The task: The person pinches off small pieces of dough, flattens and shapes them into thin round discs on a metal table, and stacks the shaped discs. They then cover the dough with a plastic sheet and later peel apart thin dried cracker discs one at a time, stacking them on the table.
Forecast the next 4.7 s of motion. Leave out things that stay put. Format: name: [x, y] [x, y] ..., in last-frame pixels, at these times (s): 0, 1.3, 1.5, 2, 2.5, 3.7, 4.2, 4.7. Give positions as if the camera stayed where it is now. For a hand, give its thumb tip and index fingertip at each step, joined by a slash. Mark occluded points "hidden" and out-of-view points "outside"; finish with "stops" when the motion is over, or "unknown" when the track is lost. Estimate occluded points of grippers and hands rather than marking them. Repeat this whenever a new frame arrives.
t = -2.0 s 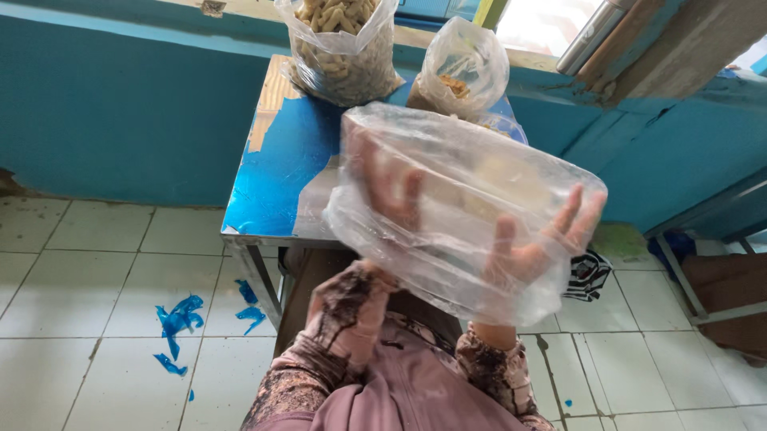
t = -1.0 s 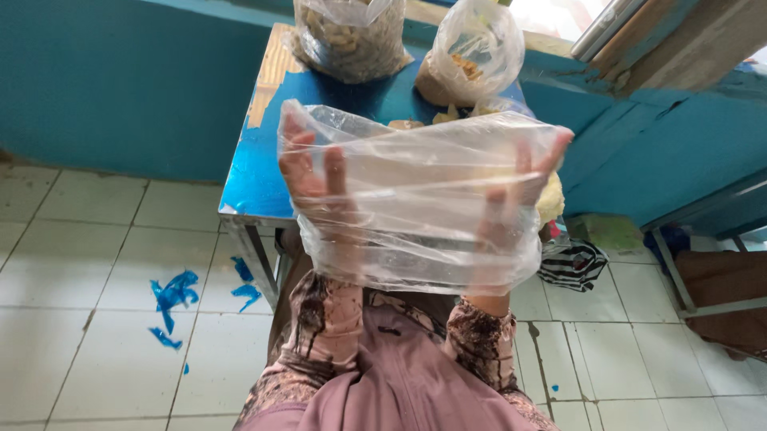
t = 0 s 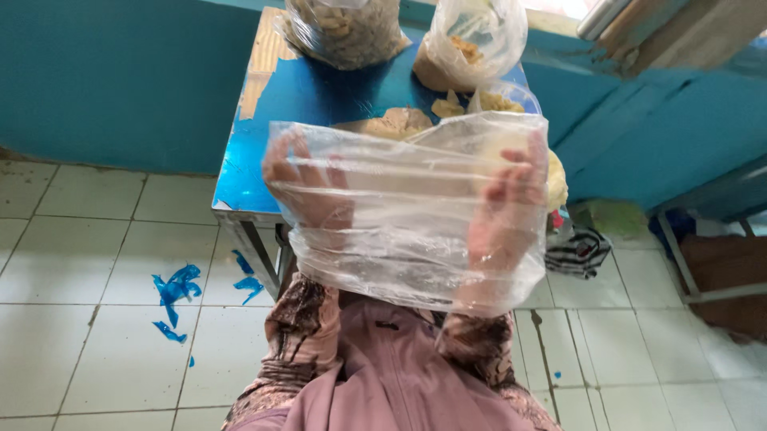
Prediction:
clear empty plastic bag: [410, 213] [424, 236] [418, 271] [385, 269] [381, 221] [298, 191] [280, 174] [262, 156]
left hand: [337, 152]/[287, 123] [331, 245]/[331, 175] [419, 158]/[428, 156] [287, 152]/[304, 160] [245, 109]/[254, 118] [170, 158]/[173, 147] unknown
right hand: [524, 166]/[542, 138] [399, 225]/[432, 138] [383, 261]/[392, 192] [459, 227]/[464, 202] [531, 208]/[537, 212] [323, 261]/[317, 226] [343, 338]/[340, 295] [331, 204]/[308, 170]

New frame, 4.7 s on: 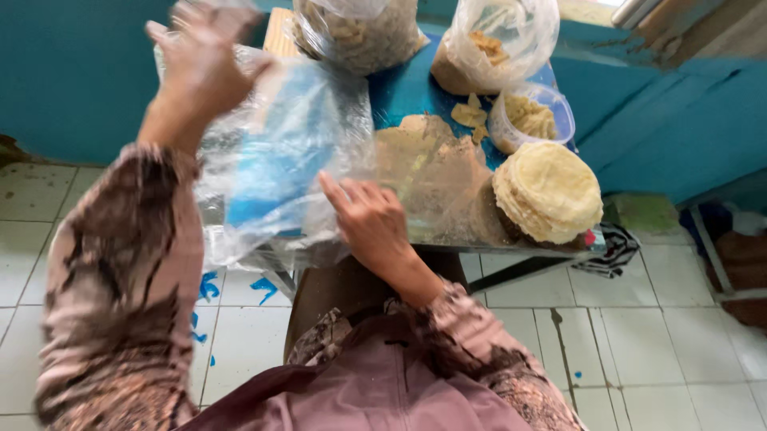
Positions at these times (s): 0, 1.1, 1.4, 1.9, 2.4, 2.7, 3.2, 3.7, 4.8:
clear empty plastic bag: [276, 156] [253, 186] stops
small bunch of round dough wrappers: [552, 184] [552, 184] [552, 184] [552, 184] [552, 184] [552, 184] [552, 184] [558, 173] [559, 166]
right hand: [347, 212]/[323, 179] [596, 201]/[608, 187] [617, 178]/[630, 164] [568, 177]/[570, 160] [553, 172]/[561, 153] [561, 185]/[567, 159] [568, 230]/[576, 213] [566, 221]/[570, 204] [572, 159]/[567, 161]

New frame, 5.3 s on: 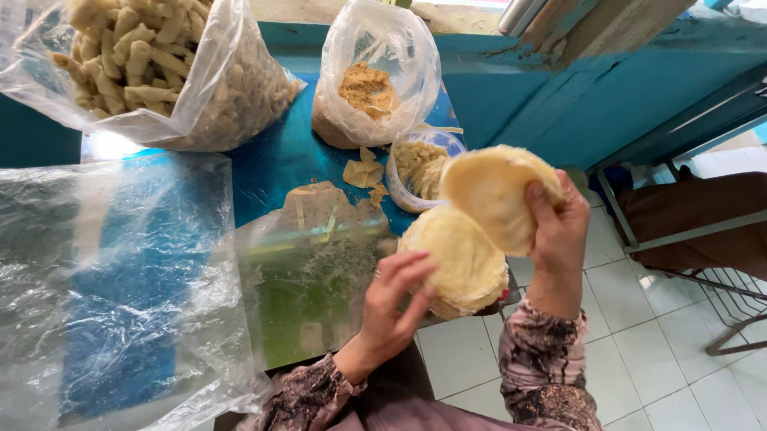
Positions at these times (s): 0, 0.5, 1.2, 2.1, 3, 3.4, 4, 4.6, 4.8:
small bunch of round dough wrappers: [501, 198] [456, 297] [365, 394] [276, 239] [280, 254] [289, 276] [244, 262] [212, 271] [214, 270]
thin round dough wrapper: hidden hidden hidden hidden hidden hidden [326, 235] [293, 285] [289, 306]
left hand: [435, 291]/[434, 259] [417, 289]/[436, 268] [334, 365]/[356, 359] [236, 254]/[262, 242] [262, 270]/[261, 249] [266, 278]/[271, 260] [197, 273]/[199, 257] [170, 279]/[167, 264] [170, 278]/[169, 263]
right hand: [533, 180]/[528, 172] [471, 257]/[464, 247] [362, 329]/[369, 301] [255, 269]/[266, 259] [283, 254]/[289, 244] [311, 236]/[303, 231] [371, 196]/[372, 194] [326, 265]/[321, 258] [314, 258]/[309, 256]

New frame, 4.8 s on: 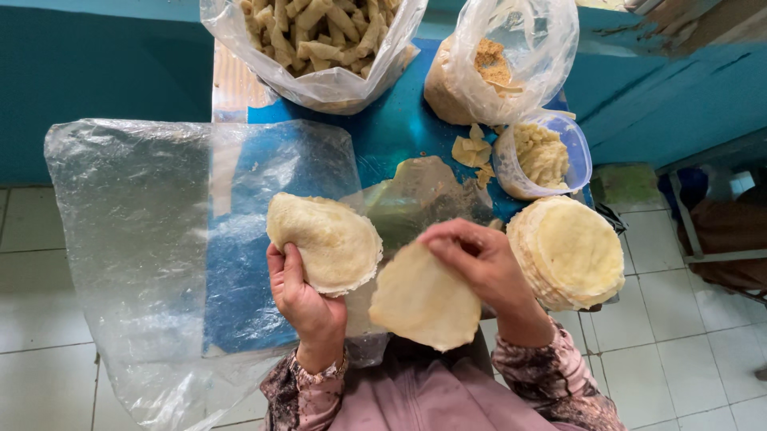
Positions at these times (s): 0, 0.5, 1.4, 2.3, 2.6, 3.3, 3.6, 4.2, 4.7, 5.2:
small bunch of round dough wrappers: [325, 243] [336, 246] [385, 238] [392, 219] [395, 224] [393, 223] [391, 221] [391, 241] [391, 255] [398, 252]
thin round dough wrapper: [425, 297] [426, 257] [432, 247] stops
left hand: [287, 247]/[286, 232] [299, 250]/[296, 235] [363, 254]/[370, 222] [406, 279]/[390, 257] [401, 271]/[400, 262] [394, 267]/[397, 264] [390, 264]/[394, 264] [376, 254]/[375, 236] [374, 254]/[370, 245] [383, 265]/[375, 257]
right hand: [435, 247]/[427, 243] [441, 217]/[440, 205] [389, 278]/[394, 260] [412, 258]/[411, 259] [413, 270]/[414, 257] [408, 275]/[409, 262] [407, 272]/[413, 259] [412, 256]/[409, 244] [433, 239]/[424, 229] [407, 264]/[409, 247]

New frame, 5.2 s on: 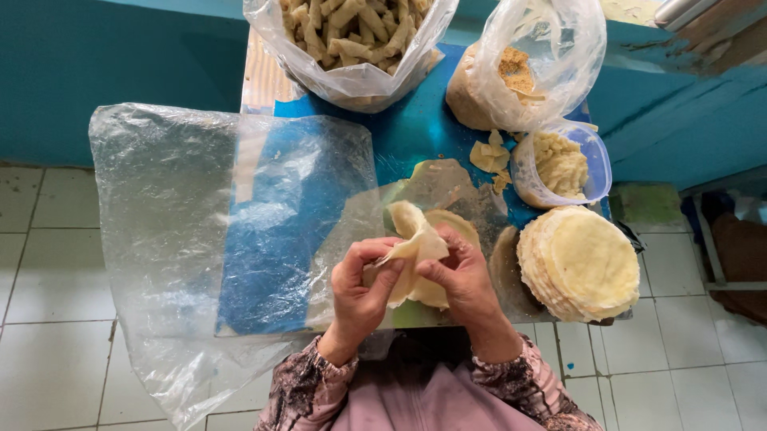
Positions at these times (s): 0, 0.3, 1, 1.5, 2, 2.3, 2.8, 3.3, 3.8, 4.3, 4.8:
small bunch of round dough wrappers: [412, 249] [410, 254] [375, 242] [343, 248] [345, 250] [347, 252] [373, 260] [406, 252] [413, 237] [410, 247] [423, 255]
thin round dough wrapper: hidden hidden [439, 232] [484, 230] [402, 246] [409, 237] [446, 244] stops
left hand: [396, 259]/[389, 251] [397, 264]/[387, 257] [335, 244]/[331, 242] [307, 245]/[304, 241] [308, 249]/[305, 246] [312, 249]/[308, 247] [341, 251]/[337, 245] [377, 252]/[395, 233] [398, 260]/[406, 235] [407, 261]/[400, 251] [410, 275]/[405, 267]
right hand: [420, 262]/[422, 245] [416, 261]/[425, 240] [480, 233]/[493, 226] [524, 237]/[522, 228] [456, 236]/[456, 227] [454, 228]/[455, 219] [463, 239]/[468, 215] [405, 273]/[421, 250] [404, 290]/[421, 260] [428, 265]/[426, 255] [428, 257]/[425, 231]

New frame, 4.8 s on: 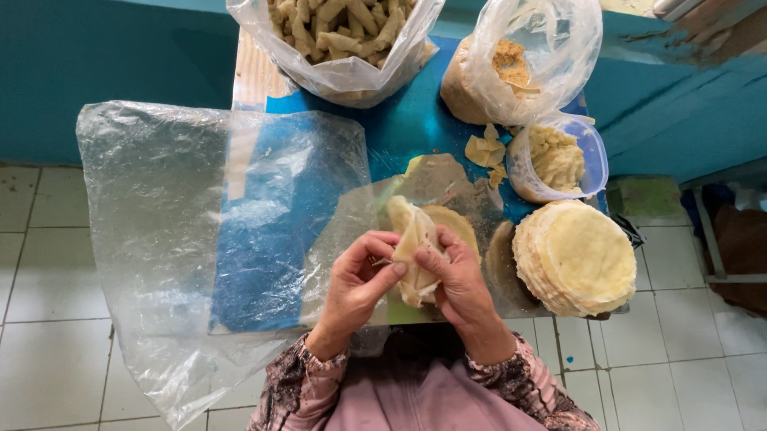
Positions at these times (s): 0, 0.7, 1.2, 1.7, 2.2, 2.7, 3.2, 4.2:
small bunch of round dough wrappers: [416, 249] [405, 261] [395, 260] [333, 256] [335, 258] [337, 260] [392, 255] [394, 229]
thin round dough wrapper: hidden hidden [442, 254] [511, 236] [427, 260] [429, 257] stops
left hand: [403, 270]/[398, 261] [398, 256]/[398, 244] [389, 263]/[385, 257] [317, 248]/[309, 240] [319, 250]/[308, 244] [321, 254]/[309, 244] [383, 262]/[383, 238] [412, 268]/[402, 252]
right hand: [421, 251]/[419, 225] [422, 262]/[427, 234] [443, 240]/[455, 233] [508, 222]/[514, 212] [448, 233]/[453, 223] [450, 227]/[454, 219] [436, 259]/[446, 242] [423, 260]/[418, 253]

